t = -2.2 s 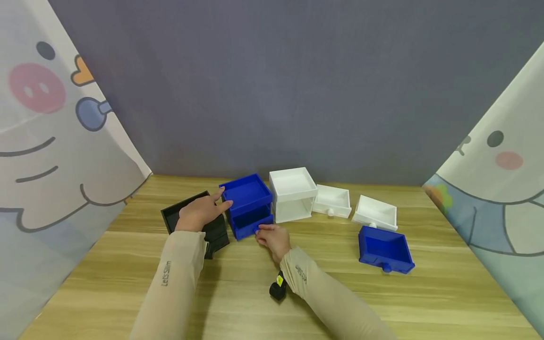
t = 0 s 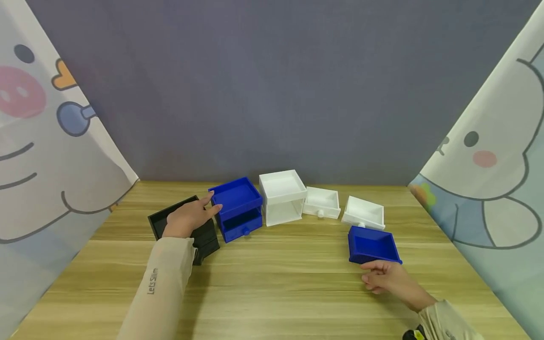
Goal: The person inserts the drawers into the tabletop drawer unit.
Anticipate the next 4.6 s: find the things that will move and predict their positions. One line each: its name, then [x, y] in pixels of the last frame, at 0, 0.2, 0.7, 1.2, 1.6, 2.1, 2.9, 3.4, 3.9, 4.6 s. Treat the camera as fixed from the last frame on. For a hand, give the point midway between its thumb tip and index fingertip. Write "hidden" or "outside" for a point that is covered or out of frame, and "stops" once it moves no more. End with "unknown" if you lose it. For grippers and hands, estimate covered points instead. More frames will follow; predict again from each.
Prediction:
blue drawer with knob: [374, 246] [374, 246] [374, 246] [373, 244] [373, 244] [375, 245] [326, 234] [275, 229] [259, 230] [252, 229]
right hand: [367, 280] [380, 282] [383, 274] [375, 273] [374, 271] [380, 269] [336, 260] [284, 252] [267, 254] [256, 253]

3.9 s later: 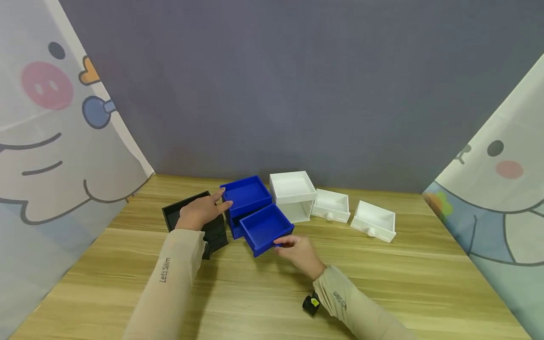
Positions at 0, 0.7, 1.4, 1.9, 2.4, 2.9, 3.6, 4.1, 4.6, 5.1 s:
blue drawer with knob: [266, 230] [259, 228] [258, 228] [258, 227] [256, 225] [257, 224] [256, 222] [253, 218] stops
right hand: [273, 253] [262, 252] [259, 249] [257, 247] [255, 243] [258, 241] [259, 236] [254, 231] stops

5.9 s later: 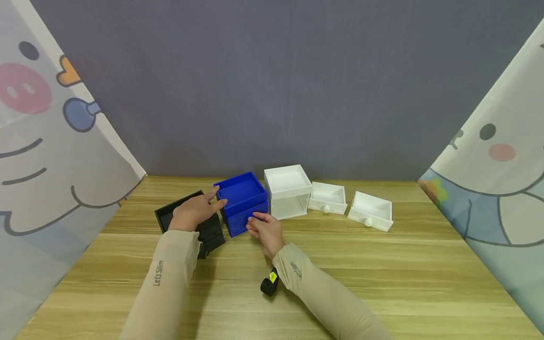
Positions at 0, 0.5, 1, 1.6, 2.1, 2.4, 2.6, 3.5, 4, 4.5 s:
blue drawer with knob: [247, 215] [248, 214] [259, 209] stops
white drawer with knob: [327, 197] [327, 197] [327, 197] [327, 197] [327, 197] [328, 196] [328, 197] [333, 220] [320, 234] [303, 231]
left hand: [218, 196] [218, 196] [218, 196] [248, 176] [268, 177] [269, 179] [269, 181] [269, 185] stops
right hand: [246, 220] [246, 219] [279, 214] [333, 213] [327, 213] [325, 211] [325, 211] [338, 235] [328, 254] [311, 250]

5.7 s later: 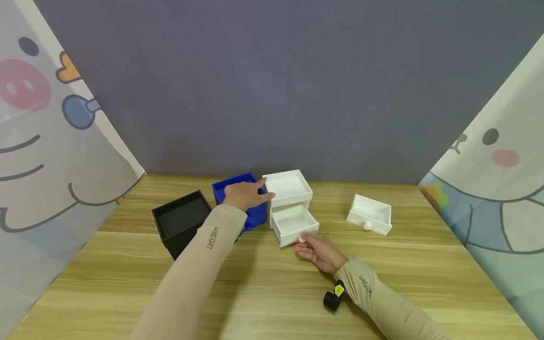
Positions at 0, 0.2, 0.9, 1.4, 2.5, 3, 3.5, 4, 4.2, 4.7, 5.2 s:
white drawer with knob: [294, 224] [294, 223] [293, 220] [292, 219] [289, 216] [289, 214] [290, 213] [290, 214] [288, 213] [282, 216] [282, 216]
right hand: [300, 243] [298, 243] [299, 241] [297, 238] [293, 230] [292, 227] [292, 225] [291, 225] [292, 225] [329, 232] [365, 230]

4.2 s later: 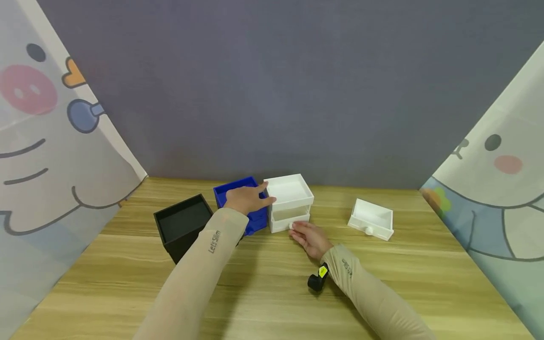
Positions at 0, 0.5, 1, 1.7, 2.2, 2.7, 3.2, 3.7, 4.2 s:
white drawer with knob: [371, 218] [371, 218] [371, 218] [371, 217] [375, 218] [366, 224] [342, 220] [315, 228] [301, 230]
right hand: [293, 228] [330, 236] [367, 234] [368, 233] [373, 231] [376, 237] [353, 238] [325, 247] [307, 249]

